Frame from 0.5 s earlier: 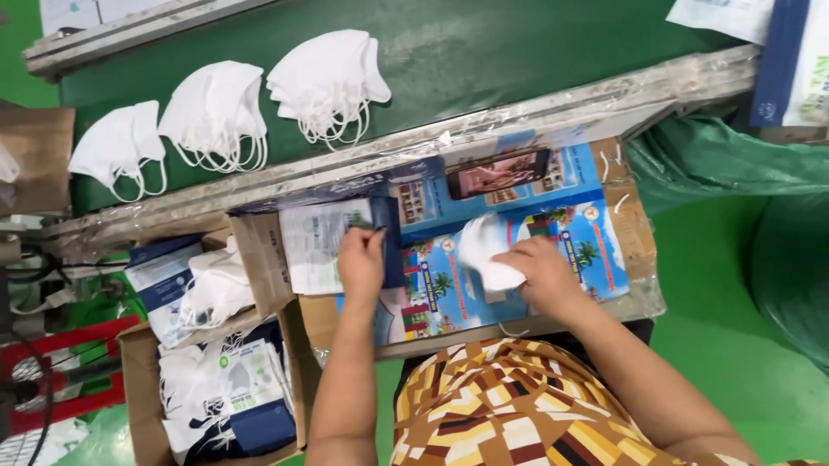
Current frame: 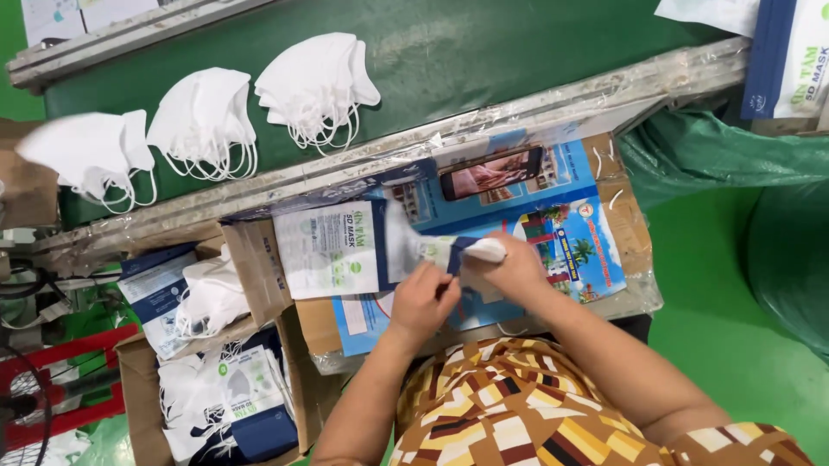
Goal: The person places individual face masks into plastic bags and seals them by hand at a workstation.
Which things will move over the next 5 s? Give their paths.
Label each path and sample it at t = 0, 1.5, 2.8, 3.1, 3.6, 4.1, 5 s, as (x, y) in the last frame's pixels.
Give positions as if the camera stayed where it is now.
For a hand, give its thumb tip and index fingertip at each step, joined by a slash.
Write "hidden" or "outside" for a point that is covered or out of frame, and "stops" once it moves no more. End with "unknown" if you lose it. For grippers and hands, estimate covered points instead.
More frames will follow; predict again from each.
white and navy plastic mask bag: (430, 249) (468, 294) (665, 98) hidden hidden hidden hidden
stack of white face masks: (316, 83) (316, 83) (316, 83) (297, 63) (472, 267) (477, 270) (497, 247)
left hand: (451, 279)/(443, 281) (458, 281)/(454, 272) (391, 153)/(371, 129) (309, 97)/(296, 64) (440, 301)/(430, 236) (465, 269)/(471, 225) (396, 253)/(383, 235)
right hand: (469, 263)/(474, 253) (474, 290)/(465, 269) (652, 192)/(643, 188) (610, 200)/(598, 188) (492, 279)/(487, 253) (483, 285)/(484, 243) (519, 260)/(514, 232)

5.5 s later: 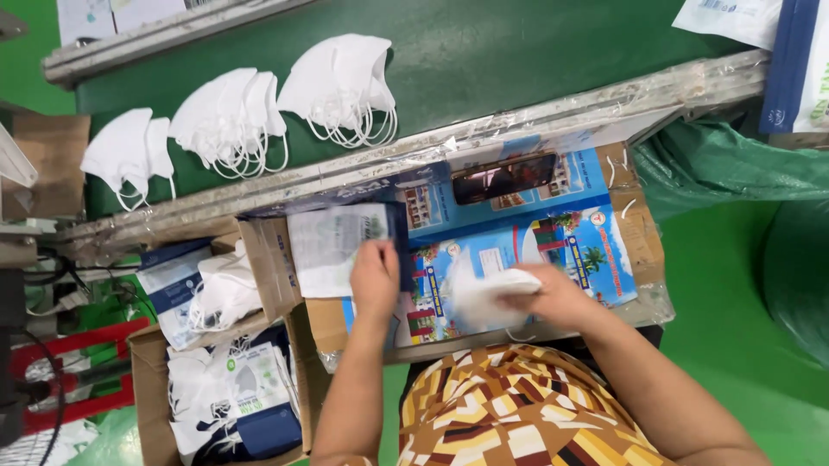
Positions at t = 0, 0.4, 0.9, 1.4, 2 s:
stack of white face masks: (492, 293) (455, 269) (481, 255) (481, 257) (488, 261)
white and navy plastic mask bag: (345, 246) (448, 222) (451, 241) (455, 235) (434, 244)
left hand: (394, 241)/(389, 244) (450, 274)/(446, 258) (450, 275)/(445, 269) (455, 276)/(448, 271) (466, 277)/(459, 274)
right hand: (515, 291)/(499, 271) (462, 278)/(456, 267) (481, 260)/(484, 249) (489, 264)/(485, 251) (490, 279)/(481, 272)

